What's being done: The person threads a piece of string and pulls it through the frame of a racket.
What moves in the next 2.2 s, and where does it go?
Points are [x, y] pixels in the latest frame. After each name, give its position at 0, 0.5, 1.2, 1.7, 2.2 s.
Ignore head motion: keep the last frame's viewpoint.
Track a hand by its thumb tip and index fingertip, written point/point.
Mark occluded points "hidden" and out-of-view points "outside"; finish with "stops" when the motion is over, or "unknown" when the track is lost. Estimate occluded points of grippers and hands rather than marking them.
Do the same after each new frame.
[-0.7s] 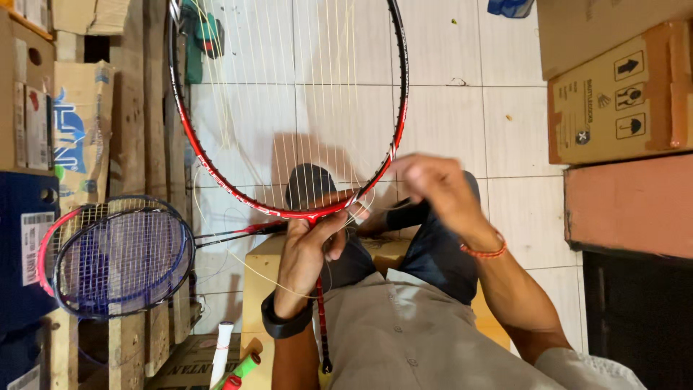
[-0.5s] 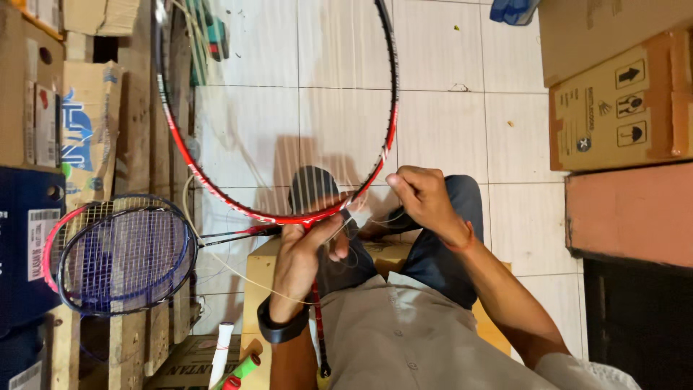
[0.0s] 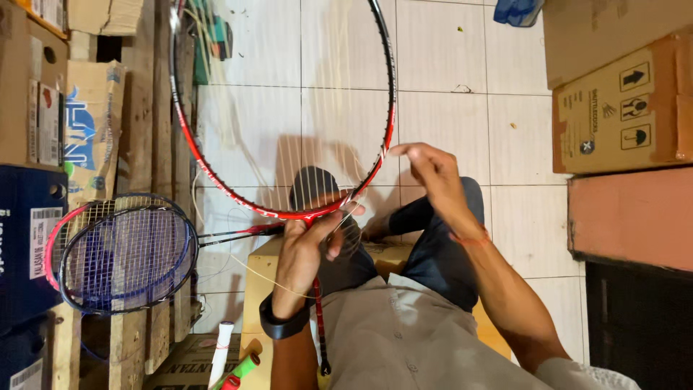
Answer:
red and black badminton racket: [288, 141] [247, 149] [257, 132] [317, 134] [287, 137]
loose pale racket string: [352, 220] [337, 228] [342, 221] [377, 209] [335, 236]
left hand: [341, 209]/[358, 207] [316, 206]/[334, 222] [333, 213]/[356, 209] [367, 200]/[376, 222] [338, 205]/[349, 208]
right hand: [412, 151]/[394, 155] [407, 197]/[413, 198] [402, 190]/[410, 196] [396, 183]/[393, 208] [401, 169]/[393, 153]

